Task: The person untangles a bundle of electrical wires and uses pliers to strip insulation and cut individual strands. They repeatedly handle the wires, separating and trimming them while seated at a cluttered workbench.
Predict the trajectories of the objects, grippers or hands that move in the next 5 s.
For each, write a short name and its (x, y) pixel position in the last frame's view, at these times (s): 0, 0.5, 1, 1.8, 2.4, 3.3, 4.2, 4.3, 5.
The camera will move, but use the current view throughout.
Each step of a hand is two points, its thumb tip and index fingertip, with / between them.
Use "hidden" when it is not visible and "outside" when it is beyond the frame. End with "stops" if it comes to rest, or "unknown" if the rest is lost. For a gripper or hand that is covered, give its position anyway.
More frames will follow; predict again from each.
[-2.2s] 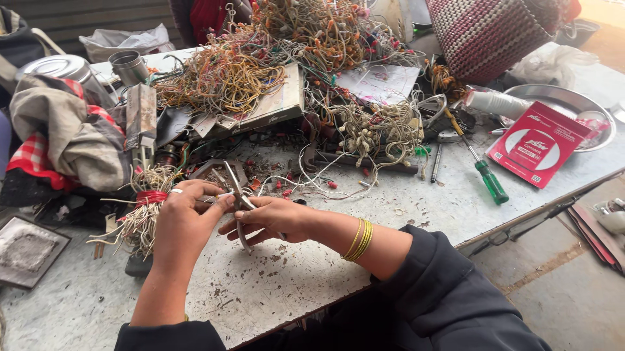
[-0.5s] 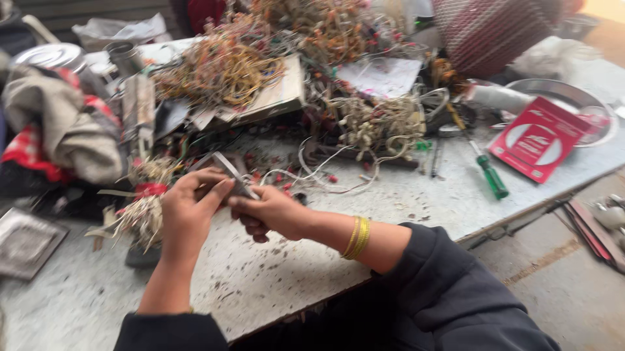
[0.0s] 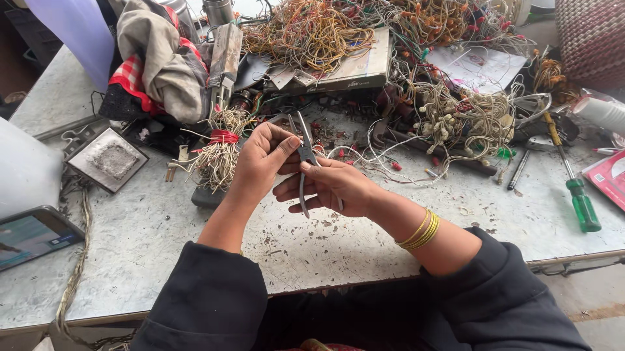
metal long-nose pliers: (309, 158) (307, 161) (308, 160) (303, 155) (286, 156) (273, 148) (265, 149) (262, 147) (271, 148)
white twisted wire strand: (347, 150) (347, 148) (347, 150) (349, 149) (338, 144) (325, 148) (326, 150) (313, 147) (315, 145)
left hand: (293, 138)/(290, 139) (285, 134)/(284, 136) (289, 146)/(289, 145) (288, 147)/(286, 146) (269, 143)/(264, 150) (258, 143)/(255, 149) unknown
right hand: (306, 160)/(281, 167) (305, 166)/(279, 159) (305, 165)/(283, 163) (285, 174)/(296, 178) (284, 164)/(281, 167) (274, 159)/(270, 174) (267, 158)/(255, 157) (267, 153)/(258, 164) (270, 158)/(264, 181)

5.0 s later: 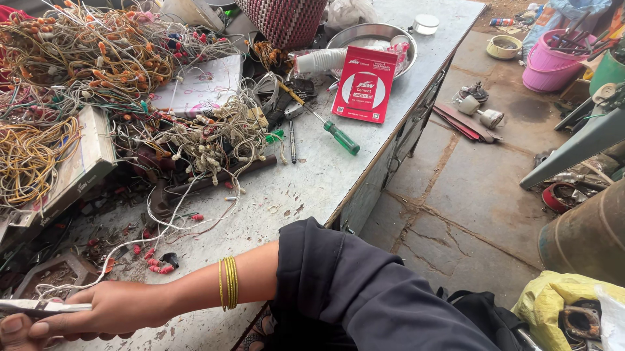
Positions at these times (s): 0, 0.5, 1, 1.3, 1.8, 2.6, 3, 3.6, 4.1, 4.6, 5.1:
metal long-nose pliers: (41, 309) (53, 303) (60, 300) (65, 302) (56, 306) (30, 315) (34, 316) (47, 307) (54, 307) (47, 302) (44, 302)
white twisted wire strand: (122, 246) (133, 244) (136, 239) (135, 243) (131, 248) (121, 243) stops
left hand: (43, 308)/(50, 309) (50, 303)/(57, 302) (46, 305)/(56, 302) (50, 301)/(60, 296) (41, 304)/(52, 298) (40, 307)/(54, 297) (41, 304)/(56, 293) (39, 310)/(56, 295) (35, 314)/(55, 297) (51, 310)/(63, 299) (61, 307)/(68, 301)
right hand: (43, 324)/(73, 341) (61, 321)/(79, 339) (76, 322)/(78, 315) (73, 329)/(82, 314) (59, 334)/(67, 319) (49, 319)/(62, 345) (56, 319)/(72, 347) (57, 320)/(62, 336) (65, 316)/(60, 324) (57, 307)/(80, 337) (57, 311)/(74, 333)

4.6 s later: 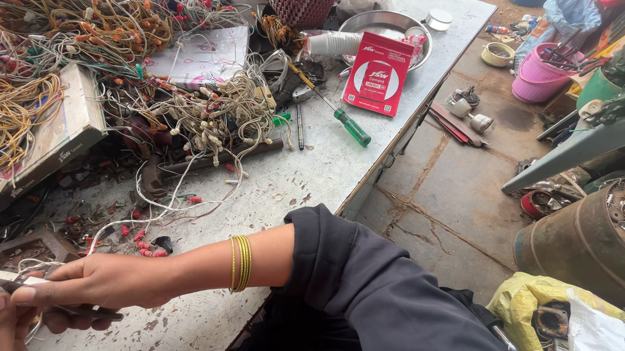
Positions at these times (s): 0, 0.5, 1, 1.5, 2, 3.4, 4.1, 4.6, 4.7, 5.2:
metal long-nose pliers: (19, 285) (16, 285) (49, 266) (61, 241) (74, 239) (10, 268) outside (126, 121) (138, 104) (132, 146)
white twisted wire strand: (107, 226) (103, 223) (123, 212) (112, 214) (103, 209) (115, 219) (59, 329) (131, 284) (136, 278) (120, 259)
left hand: (20, 292)/(34, 280) (31, 289)/(38, 282) (50, 277)/(40, 276) (36, 267)/(22, 268) (23, 254)/(48, 247) outside/(9, 309) outside (104, 281)/(96, 273) (114, 276)/(105, 268) (100, 270)/(95, 260)
right hand: (32, 291)/(56, 324) (32, 295)/(50, 320) (58, 287)/(73, 293) (79, 256)/(76, 270) (86, 243)/(82, 258) (54, 274)/(48, 307) (26, 304)/(20, 328) (124, 107)/(115, 125) (137, 87)/(136, 111) (147, 166)/(145, 166)

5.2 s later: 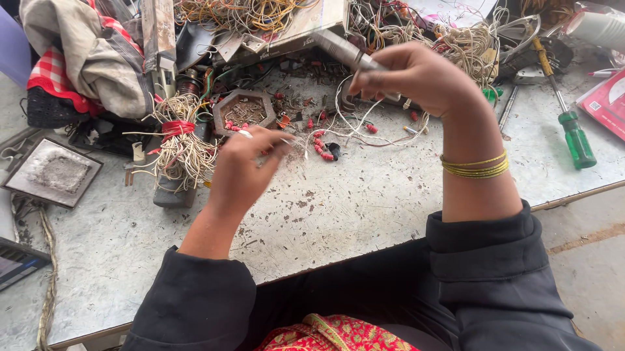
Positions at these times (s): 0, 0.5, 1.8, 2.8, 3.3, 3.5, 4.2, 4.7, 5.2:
metal long-nose pliers: (359, 60) (341, 83) (251, 122) (258, 102) (257, 108) (257, 109) (262, 97) (269, 93) (280, 94)
white twisted wire strand: (303, 148) (237, 100) (254, 147) (265, 151) (258, 163) (264, 157) (268, 150) (281, 153) (275, 149)
left hand: (288, 149)/(288, 139) (158, 106)/(158, 103) (250, 141)/(239, 135) (260, 152)/(256, 133) (253, 141)/(248, 141) (255, 142)/(248, 134) (249, 139)/(249, 135) (261, 143)/(267, 136) (259, 131)/(270, 130)
right hand: (361, 84)/(356, 83) (343, 102)/(345, 103) (264, 146)/(259, 142) (266, 129)/(266, 126) (263, 145)/(266, 131) (263, 141)/(265, 128) (269, 130)/(271, 118) (274, 131)/(284, 121) (280, 128)/(287, 118)

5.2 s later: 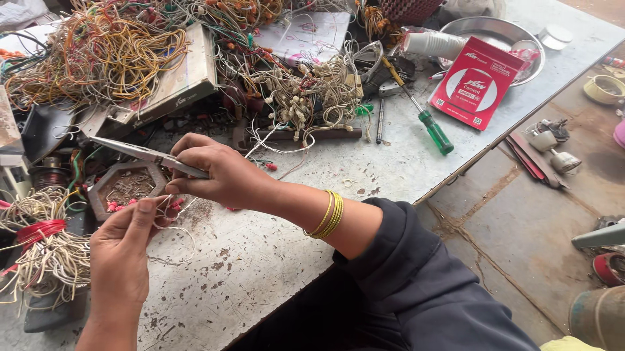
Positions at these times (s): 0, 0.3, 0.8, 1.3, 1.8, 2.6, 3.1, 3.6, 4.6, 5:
metal long-nose pliers: (161, 159) (166, 148) (189, 135) (192, 157) (186, 144) (174, 197) (171, 198) (164, 187) (230, 179) (241, 217)
white twisted wire strand: (174, 214) (182, 200) (204, 186) (208, 194) (188, 190) (197, 154) (200, 163) (232, 161) (228, 168) (224, 196)
left hand: (149, 201)/(164, 196) (167, 206)/(175, 192) (187, 185)/(195, 176) (202, 197)/(199, 186) (167, 189)/(166, 177) (112, 187)/(110, 179) (127, 186)/(122, 178) (138, 188)/(135, 179) (189, 200)/(178, 193) (204, 214)/(192, 207)
right hand: (170, 193)/(177, 180) (182, 183)/(180, 169) (198, 168)/(207, 161) (199, 186)/(201, 170) (190, 173)/(192, 169) (201, 215)/(180, 218) (204, 208)/(177, 216) (199, 198)/(170, 208) (240, 192)/(245, 203) (251, 237)/(244, 212)

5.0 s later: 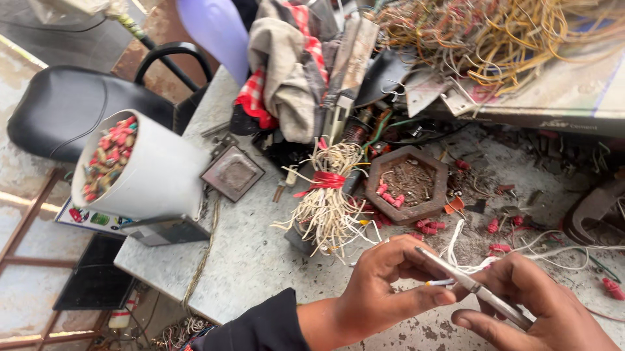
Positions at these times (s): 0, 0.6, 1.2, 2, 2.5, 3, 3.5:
metal long-nose pliers: (475, 288) (489, 295) (479, 279) (466, 345) outside outside outside
white twisted wire strand: (478, 265) (485, 278) (515, 266) (495, 349) (440, 338) (403, 317) (402, 318)
left hand: (445, 298)/(438, 274) (449, 311)/(442, 300) (424, 279)/(414, 271) (399, 264)/(401, 250) (390, 254)/(393, 243) (331, 206)/(315, 170) (365, 236)/(364, 225)
right hand: (468, 319)/(481, 281) (473, 323)/(494, 310) (475, 302)/(465, 322) outside/(419, 350) outside outside outside

